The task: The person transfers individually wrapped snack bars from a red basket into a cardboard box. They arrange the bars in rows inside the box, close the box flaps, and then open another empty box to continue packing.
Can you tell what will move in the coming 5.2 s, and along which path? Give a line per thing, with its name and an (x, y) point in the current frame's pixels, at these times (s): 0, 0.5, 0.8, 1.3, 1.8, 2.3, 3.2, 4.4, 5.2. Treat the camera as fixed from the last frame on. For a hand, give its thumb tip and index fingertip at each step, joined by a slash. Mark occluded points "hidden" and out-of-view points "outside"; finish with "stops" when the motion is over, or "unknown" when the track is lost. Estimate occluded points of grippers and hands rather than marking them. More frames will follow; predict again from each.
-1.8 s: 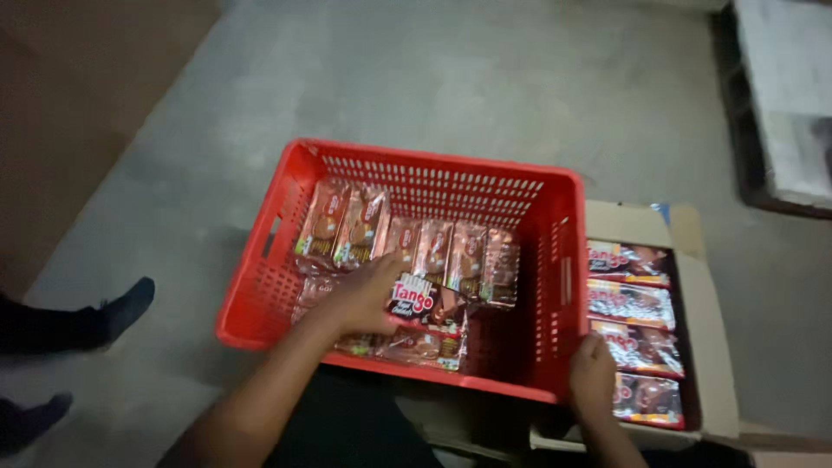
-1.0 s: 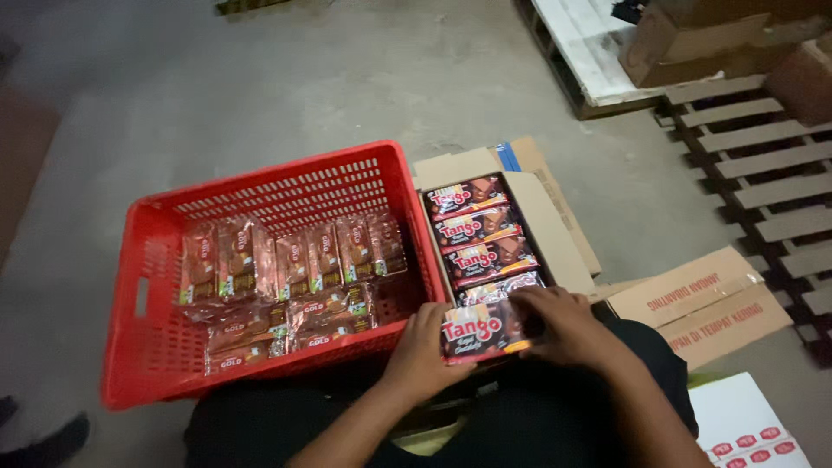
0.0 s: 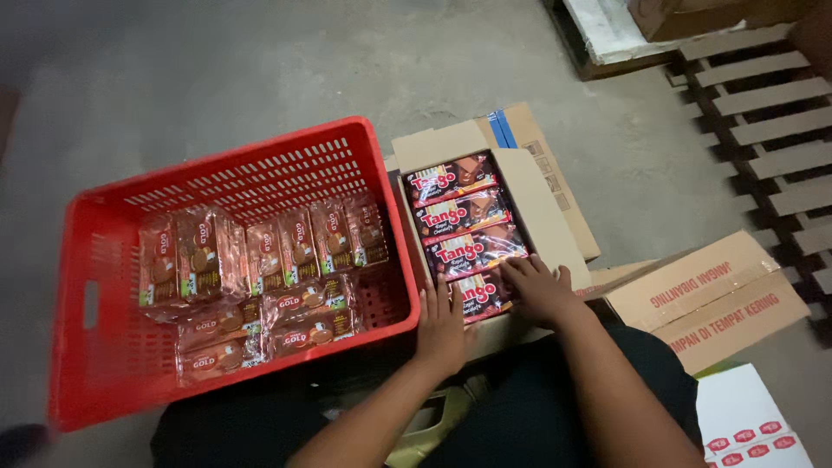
left hand: (481, 334)/(456, 293) (492, 328)/(466, 288) (492, 325)/(467, 284) (475, 322)/(459, 286) (482, 269)/(472, 258) (456, 233)/(449, 194) (474, 365)/(474, 365) (474, 337)/(468, 303) (452, 146)/(452, 140)
right hand: (509, 313)/(503, 273) (487, 315)/(502, 279) (489, 314)/(498, 277) (497, 302)/(505, 268) (509, 282)/(505, 250) (515, 310)/(531, 250) (559, 293)/(570, 293) (504, 323)/(495, 277) (497, 281)/(494, 264)

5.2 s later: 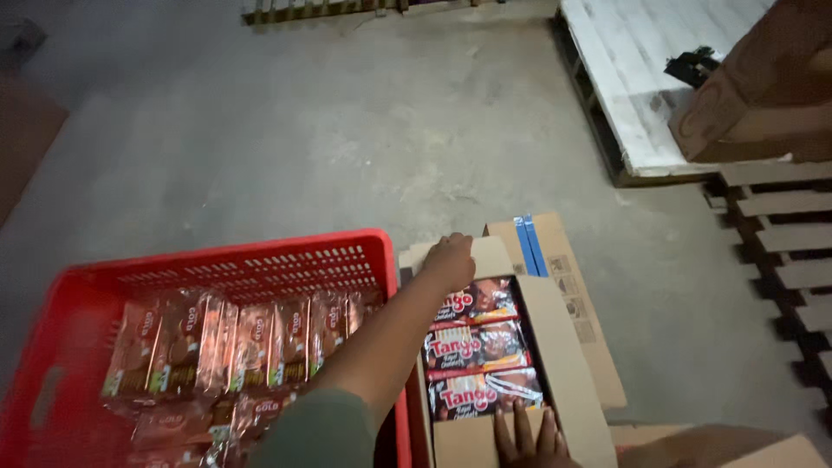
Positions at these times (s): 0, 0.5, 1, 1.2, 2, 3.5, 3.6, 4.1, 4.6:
Tango cardboard box with brown artaboga panel: (486, 371) (486, 357) (484, 367) (484, 378) (489, 401) (490, 401) (495, 401) (508, 387) (505, 410)
left hand: (471, 264)/(472, 254) (479, 251)/(465, 248) (482, 276)/(479, 281) (476, 327)/(484, 314) (486, 446)/(477, 397) outside/(471, 430) outside/(465, 423) (469, 433)/(412, 404) outside/(470, 422)
right hand: (502, 428)/(501, 412) (500, 424)/(502, 410) outside/(496, 417) outside/(497, 418) (596, 422)/(622, 420) (532, 423)/(571, 400) (537, 420)/(576, 398) (555, 407)/(586, 388) (548, 415)/(584, 391)

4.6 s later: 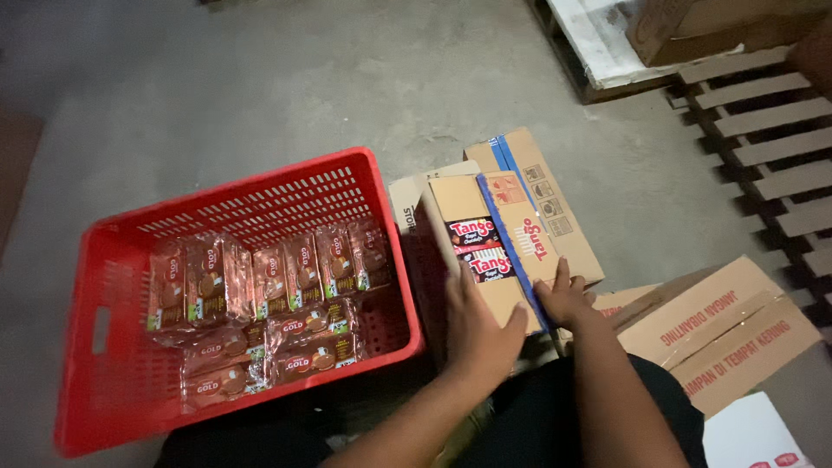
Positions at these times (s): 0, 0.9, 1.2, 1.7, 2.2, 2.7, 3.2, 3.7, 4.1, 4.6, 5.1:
Tango cardboard box with brown artaboga panel: (491, 257) (485, 260) (479, 262) (479, 266) (492, 257) (490, 259) (492, 263) (487, 260) (509, 219) (718, 234) outside
left hand: (521, 313)/(463, 266) (487, 309)/(458, 270) (484, 309)/(424, 274) (483, 313)/(424, 279) (485, 273)/(440, 258) (483, 254)/(430, 237) (473, 237)/(428, 245) (467, 237)/(432, 254) (485, 213)/(451, 187) (674, 230)/(633, 148) outside
right hand: (536, 284)/(565, 263) (522, 290)/(554, 267) (511, 295)/(546, 271) (492, 267)/(521, 239) (508, 260)/(538, 244) (502, 254)/(535, 239) (506, 243)/(532, 237) (507, 244)/(529, 244) (553, 208)/(564, 218) (814, 291)/(804, 281) outside

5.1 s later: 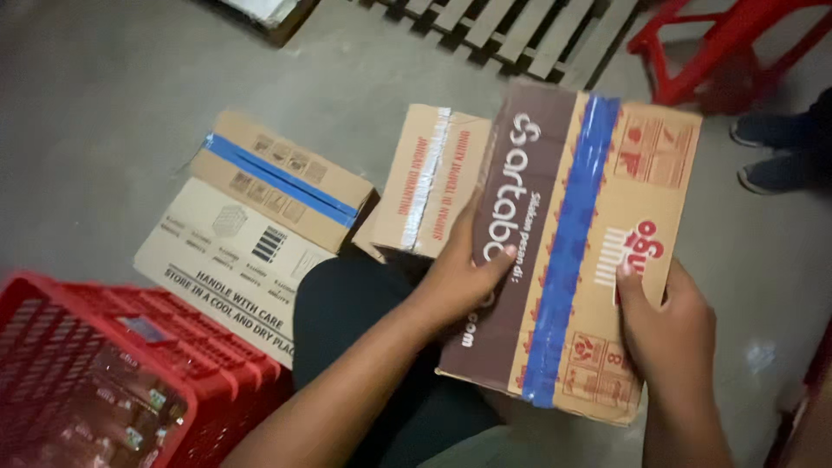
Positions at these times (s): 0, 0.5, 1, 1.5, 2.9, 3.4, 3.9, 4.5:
Tango cardboard box with brown artaboga panel: (569, 251) (597, 245) (573, 244) (575, 255) (557, 263) (511, 218) stops
left hand: (515, 253)/(481, 191) (569, 258)/(546, 202) (517, 277)/(510, 230) (521, 286)/(517, 232) (285, 359)/(295, 332) (242, 322)/(254, 297) (272, 264)/(279, 247) (289, 215)/(284, 208)
right hand: (630, 275)/(630, 278) (626, 276)/(641, 270) (597, 274)/(629, 253) (607, 297)/(629, 281) (579, 266)/(586, 258) unknown

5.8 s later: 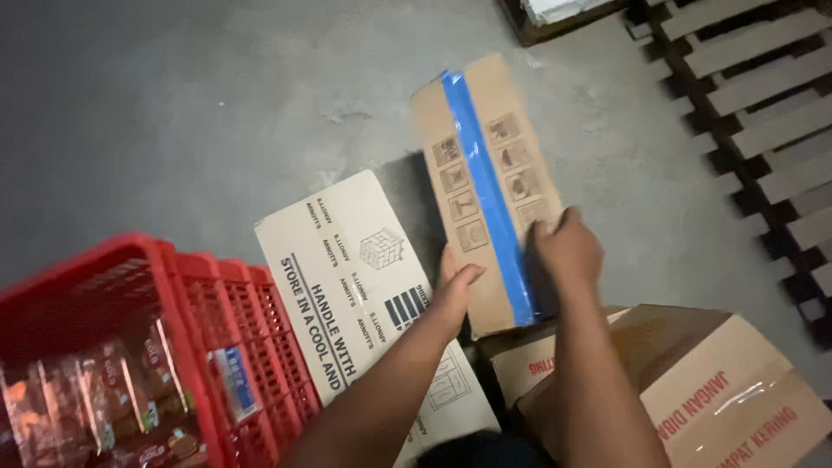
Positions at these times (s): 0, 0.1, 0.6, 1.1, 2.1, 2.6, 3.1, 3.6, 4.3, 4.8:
long cardboard box with blue tape: (487, 198) (505, 172) (365, 253) (348, 317) (337, 322) (345, 346) (348, 320) (359, 308) (384, 309) (374, 307)
left hand: (489, 269)/(453, 247) (482, 258)/(451, 234) (374, 426)/(288, 364) outside/(303, 431) outside outside outside outside outside outside
right hand: (545, 227)/(563, 228) (559, 215)/(587, 210) (446, 390)/(458, 312) (416, 448)/(440, 371) outside/(397, 406) outside/(487, 408) (456, 426)/(475, 396) (485, 431)/(488, 385) (523, 393)/(522, 376) (496, 429)/(507, 403)

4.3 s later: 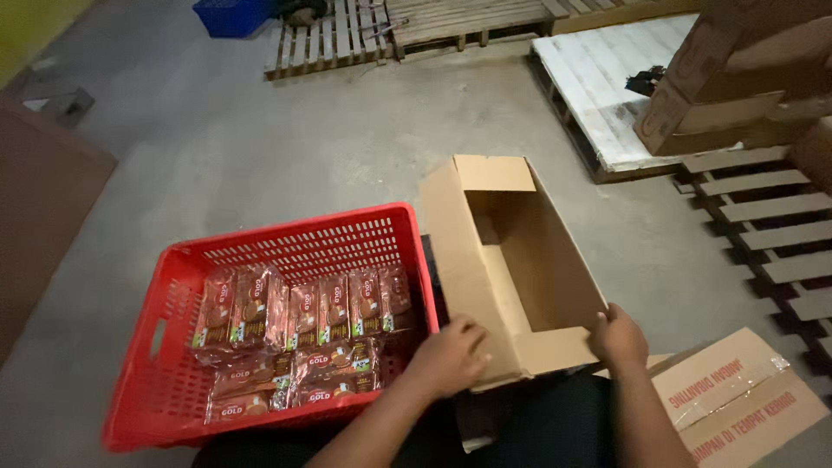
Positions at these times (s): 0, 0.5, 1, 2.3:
long cardboard box with blue tape: (517, 270) (507, 274) (498, 274) (498, 284)
left hand: (490, 364)/(486, 338) (467, 356)/(468, 327) (456, 351)/(461, 324) (453, 351)/(451, 313)
right hand: (601, 322)/(599, 324) (581, 345)/(589, 334) (541, 334)/(541, 308) (535, 417)/(531, 361)

